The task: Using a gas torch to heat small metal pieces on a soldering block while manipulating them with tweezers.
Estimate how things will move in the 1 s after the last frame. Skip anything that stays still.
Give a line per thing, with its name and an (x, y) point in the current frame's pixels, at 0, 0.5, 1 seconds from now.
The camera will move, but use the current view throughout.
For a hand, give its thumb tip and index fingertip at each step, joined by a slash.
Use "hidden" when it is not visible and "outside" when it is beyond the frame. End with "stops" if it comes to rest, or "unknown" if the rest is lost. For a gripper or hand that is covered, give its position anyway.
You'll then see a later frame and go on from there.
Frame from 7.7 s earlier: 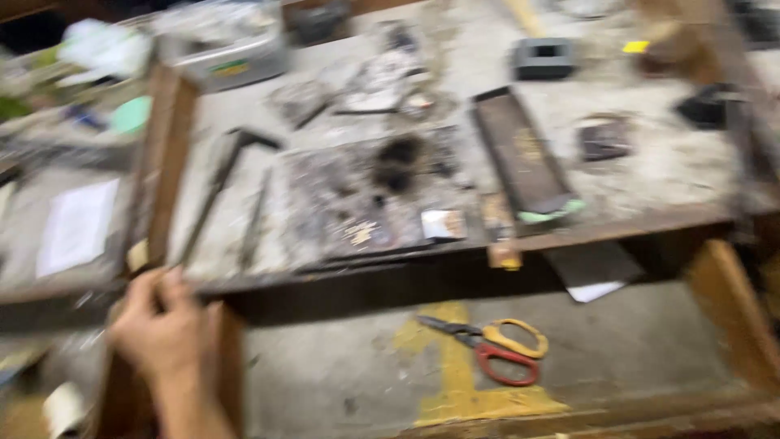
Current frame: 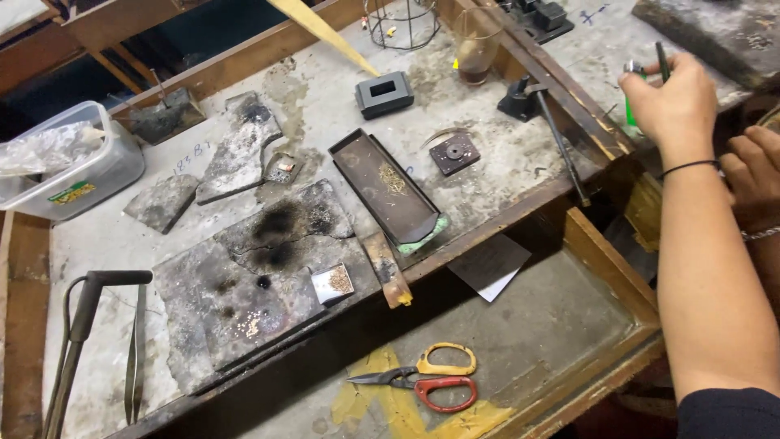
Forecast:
gas torch with bent nozzle: (77, 338) (66, 349) (99, 343)
long dark tweezers: (663, 66) (508, 175) (204, 291)
green lighter: (633, 98) (466, 203) (177, 314)
right hand: (625, 76)/(647, 77) (465, 160)/(457, 139) (159, 299)/(162, 288)

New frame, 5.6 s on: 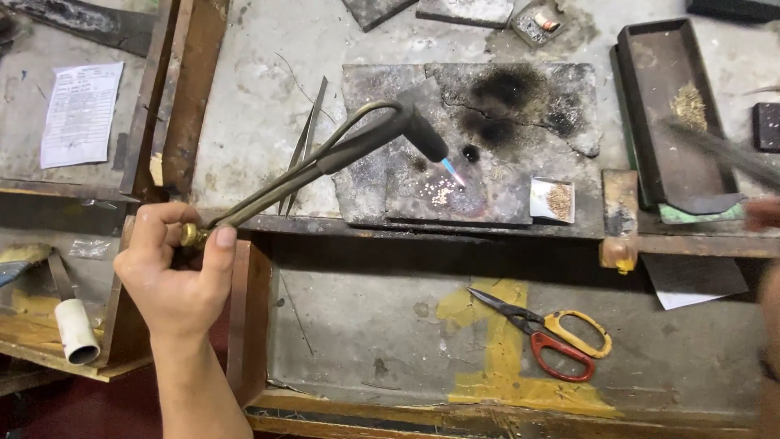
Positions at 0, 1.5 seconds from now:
gas torch with bent nozzle: (314, 169) (336, 181)
long dark tweezers: (729, 154) (598, 242)
left hand: (225, 231)/(194, 222) (243, 235)/(207, 231)
right hand: (765, 225)/(732, 204) (577, 238)/(582, 231)

